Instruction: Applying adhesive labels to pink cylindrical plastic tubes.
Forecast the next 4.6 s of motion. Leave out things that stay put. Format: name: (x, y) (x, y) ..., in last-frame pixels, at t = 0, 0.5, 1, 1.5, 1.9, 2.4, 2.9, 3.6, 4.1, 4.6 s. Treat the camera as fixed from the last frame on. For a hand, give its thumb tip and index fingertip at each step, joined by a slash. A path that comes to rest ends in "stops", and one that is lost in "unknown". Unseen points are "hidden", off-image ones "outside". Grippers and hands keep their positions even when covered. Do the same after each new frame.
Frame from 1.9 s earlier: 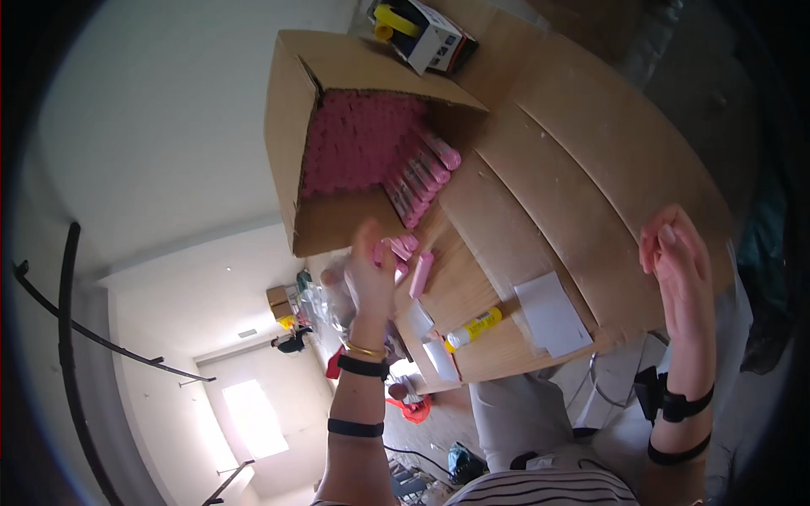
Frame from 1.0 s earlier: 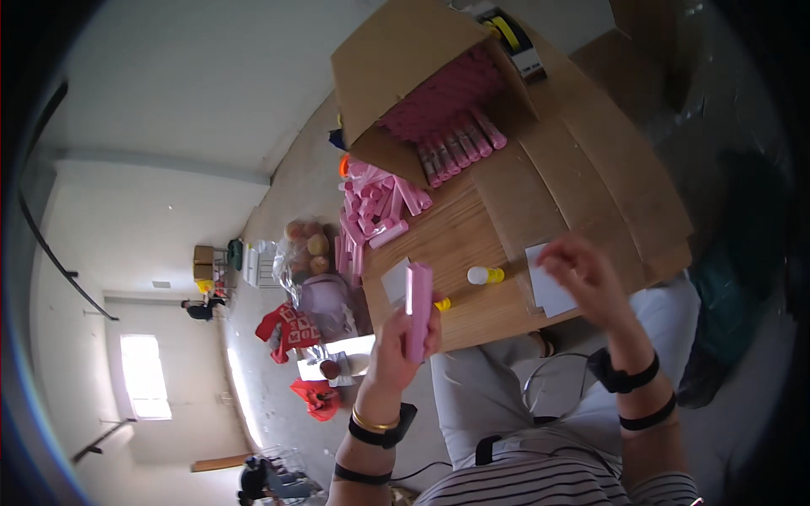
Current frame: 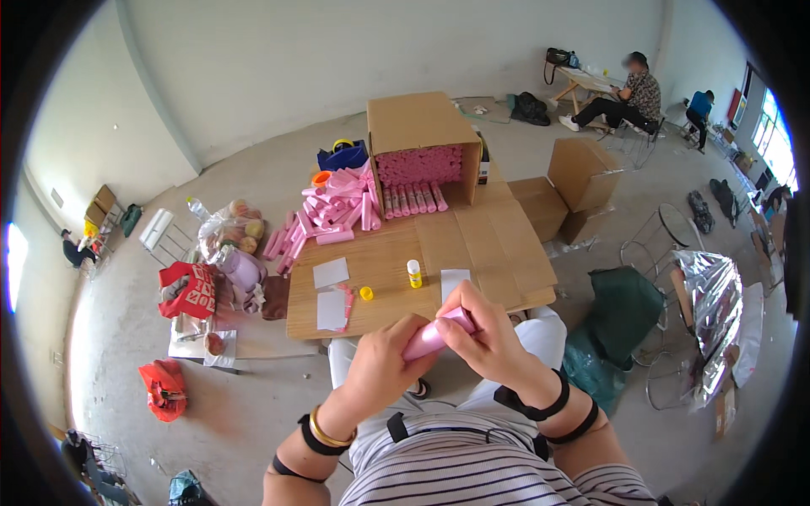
pink plastic tube: (437, 334) (454, 345) (464, 358) (469, 348) (467, 345) (465, 354) (501, 316) (506, 317) (510, 302) (518, 288)
white-backed printed label: (454, 281) (454, 281) (454, 281) (454, 281) (454, 281) (454, 281) (454, 281) (457, 294) (483, 275) (495, 273)
left hand: (427, 348)/(424, 318) (463, 356)/(458, 338) (467, 378)/(459, 377) (465, 362)/(461, 344) (465, 350)/(464, 343) (467, 356)/(464, 362) (441, 317)/(434, 313) (445, 315)/(428, 309) (469, 301)/(471, 291) (479, 306)/(481, 286)
right hand: (440, 323)/(449, 318) (469, 310)/(478, 318) (474, 331)/(481, 340) (478, 322)/(486, 335) (481, 320)/(487, 332) (481, 332)/(484, 338) (514, 320)/(512, 312) (519, 322)/(515, 315) (526, 309)/(520, 299) (541, 299)/(537, 281)

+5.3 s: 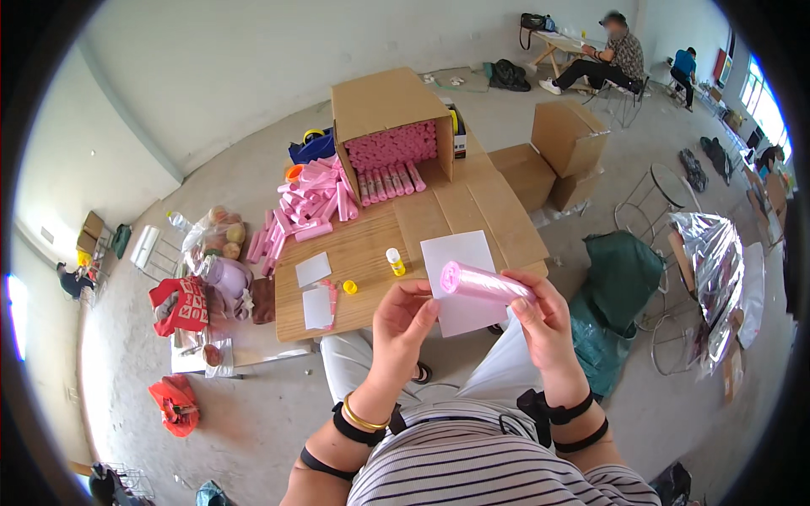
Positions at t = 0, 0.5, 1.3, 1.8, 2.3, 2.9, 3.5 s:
pink plastic tube: (486, 285) (485, 303) (490, 317) (504, 309) (496, 312) (468, 312) (455, 308)
white-backed printed label: (463, 283) (462, 294) (461, 313) (469, 311) (459, 313) (444, 302) (441, 314)
left hand: (437, 303)/(435, 286) (428, 296)/(427, 302) (401, 295)/(417, 299) (411, 311)/(419, 311) (423, 314)/(445, 306) (449, 329)/(455, 307) (438, 334)/(440, 313)
right hand: (516, 301)/(505, 275) (517, 314)/(504, 291) (520, 327)/(507, 301) (534, 324)/(519, 293) (525, 326)/(513, 296) (499, 329)/(491, 300) (482, 321)/(479, 298)

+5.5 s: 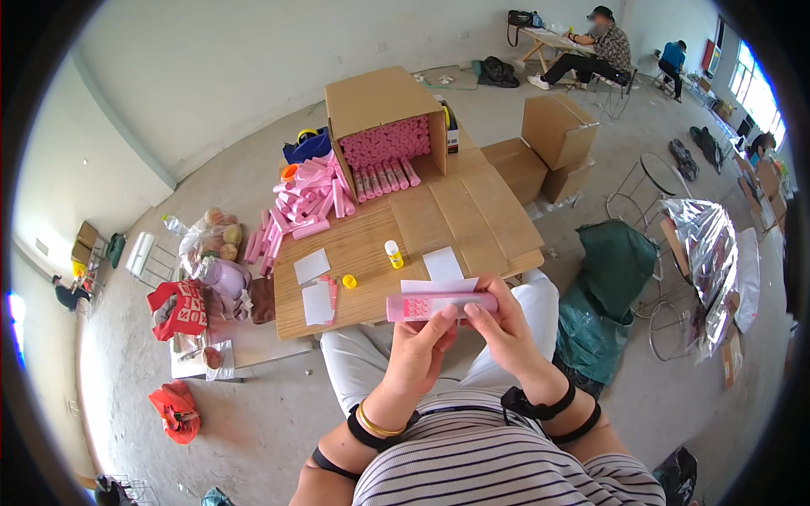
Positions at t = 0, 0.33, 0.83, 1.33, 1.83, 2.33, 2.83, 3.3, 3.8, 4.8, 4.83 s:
pink plastic tube: (440, 306) (449, 307) (456, 314) (456, 318) (450, 322) (452, 332) (452, 343) (433, 336) (428, 344) (422, 334) (421, 334)
white-backed printed label: (438, 300) (448, 304) (455, 317) (456, 319) (451, 324) (452, 333) (455, 343) (433, 337) (426, 345) (421, 333) (421, 333)
left hand: (444, 306)/(442, 301) (423, 306)/(421, 298) (428, 315)/(438, 309) (431, 319)/(442, 312) (431, 322)/(432, 318) (428, 332)/(435, 324) (444, 360)/(449, 346) (416, 349)/(415, 339) (410, 353)/(408, 345) (415, 340)/(377, 314) (415, 340)/(375, 313)
right hand: (470, 305)/(463, 285) (476, 302)/(471, 289) (476, 305)/(476, 303) (479, 303)/(473, 302) (472, 311)/(467, 309) (482, 325)/(470, 326) (493, 332)/(481, 338) (458, 351)/(446, 334) (450, 356)/(440, 343) (442, 349)/(448, 325) (441, 348)/(446, 325)

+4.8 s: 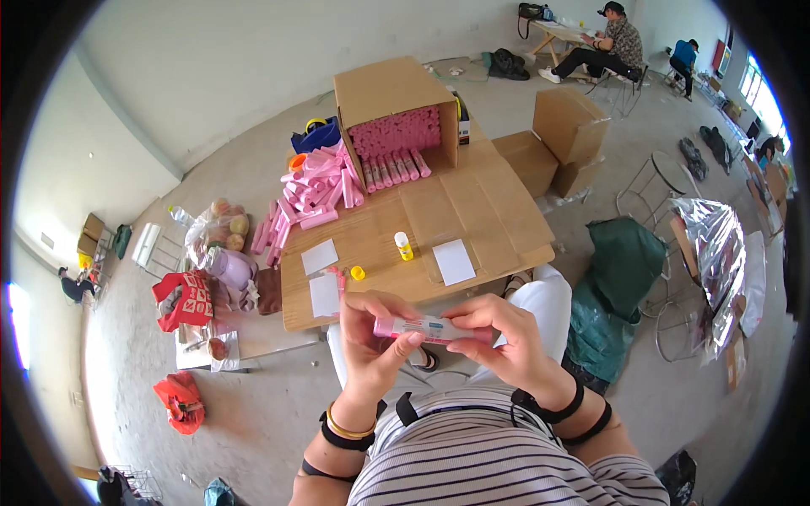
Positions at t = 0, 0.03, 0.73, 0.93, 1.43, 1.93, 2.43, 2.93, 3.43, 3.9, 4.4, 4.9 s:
pink plastic tube: (433, 330) (432, 329) (403, 287) (374, 293) (353, 279) (379, 298) (389, 321) (363, 311) (368, 295) (325, 231) (415, 194) (424, 165)
white-backed printed label: (432, 329) (432, 328) (406, 290) (375, 295) (356, 282) (384, 302) (393, 321) (369, 308) (371, 295) (323, 238) (413, 198) hidden
yellow glue stick: (404, 245) (404, 245) (404, 245) (404, 245) (412, 235) (397, 260) (431, 249) (413, 334) (478, 289) (488, 264) (510, 241) (515, 248)
left hand: (426, 336)/(387, 309) (426, 336)/(385, 307) (388, 285)/(386, 276) (359, 284)/(378, 284) (337, 270)/(372, 269) (360, 279)/(392, 278) (366, 295)/(407, 290) (338, 294)/(373, 278) (347, 278)/(381, 269) (338, 267)/(322, 242) (422, 195)/(413, 195) (426, 161)/(411, 155)
right hand: (453, 345)/(459, 321) (452, 345)/(458, 321) (416, 309)/(431, 298) (412, 290)/(421, 293) (406, 248)/(410, 244) (386, 284)/(386, 256) (413, 269)/(420, 238) (397, 351)/(401, 315) (467, 296)/(466, 282) (477, 273)/(475, 263) (499, 249)/(499, 246) (504, 259)/(507, 255)

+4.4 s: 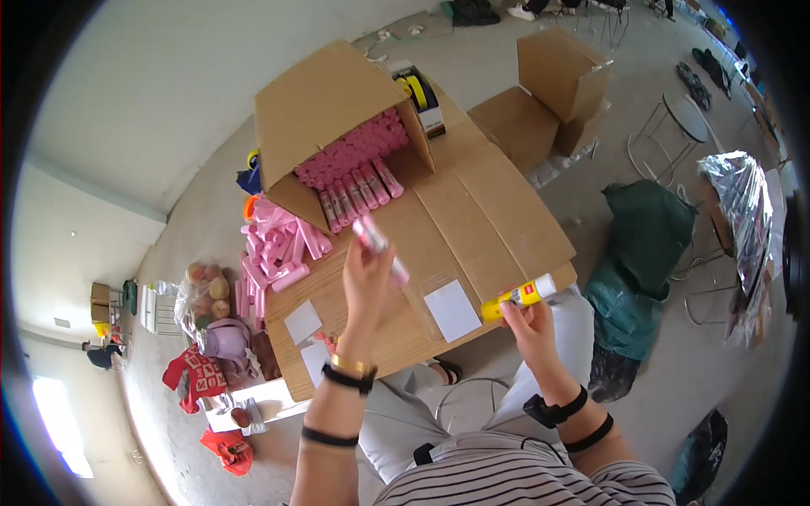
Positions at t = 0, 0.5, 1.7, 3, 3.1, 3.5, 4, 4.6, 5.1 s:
pink plastic tube: (381, 249) (391, 173) stops
white-backed printed label: (381, 249) hidden (394, 172) stops
yellow glue stick: (519, 299) (526, 285) (401, 305) (384, 305) stops
pink plastic tube: hidden hidden (299, 277) (386, 504) (394, 493) (407, 486) (414, 471) (417, 464) (455, 423)
left hand: (391, 242)/(381, 239) (394, 164)/(373, 162) (292, 288)/(285, 278) (370, 502)/(362, 484) (382, 498)/(364, 485) (389, 493)/(373, 479) (407, 482)/(387, 463) (394, 467)/(402, 450) (427, 417)/(442, 410)
right hand: (506, 304)/(505, 295) (513, 293)/(517, 284) (398, 314)/(399, 297) outside/(407, 497) (418, 499)/(411, 477) (430, 484)/(425, 465) (446, 471)/(434, 453) (451, 470)/(436, 450) (487, 424)/(474, 414)

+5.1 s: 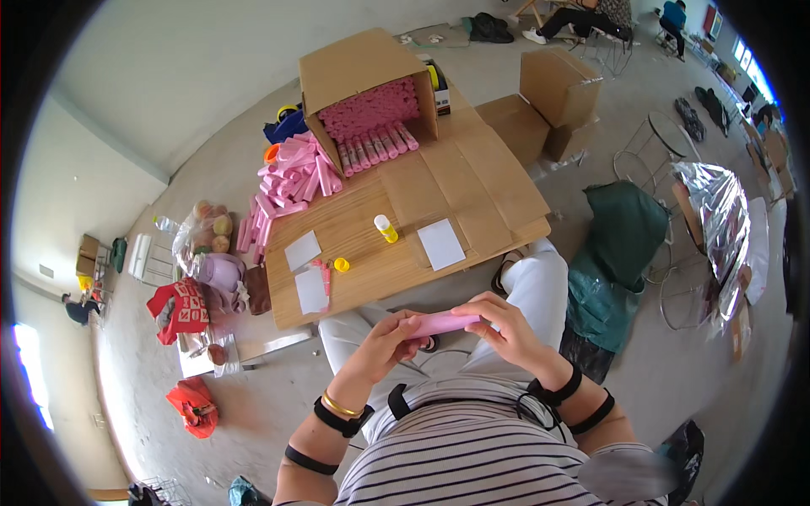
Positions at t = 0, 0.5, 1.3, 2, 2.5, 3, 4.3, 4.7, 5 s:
pink plastic tube: (440, 324) (507, 245) (469, 214) (447, 232) (434, 260) (413, 286) (414, 326) (410, 327) (407, 330)
white-backed printed label: (440, 244) (440, 244) (442, 236) (436, 216) (435, 239) (413, 290) (405, 363) stops
left hand: (414, 316)/(428, 319) (433, 275)/(432, 273) (431, 251)/(427, 254) (434, 249)/(426, 238) (428, 284)/(429, 265) (411, 285)/(411, 282) (393, 333)/(394, 319) (388, 329)/(391, 319) (386, 329)/(384, 322)
right hand: (470, 323)/(459, 308) (531, 251)/(521, 247) (490, 217)/(481, 214) (479, 228)/(464, 227) (473, 252)/(455, 249) (456, 273)/(453, 265) (445, 318)/(435, 308) (440, 311)/(430, 305) (437, 318)/(425, 312)

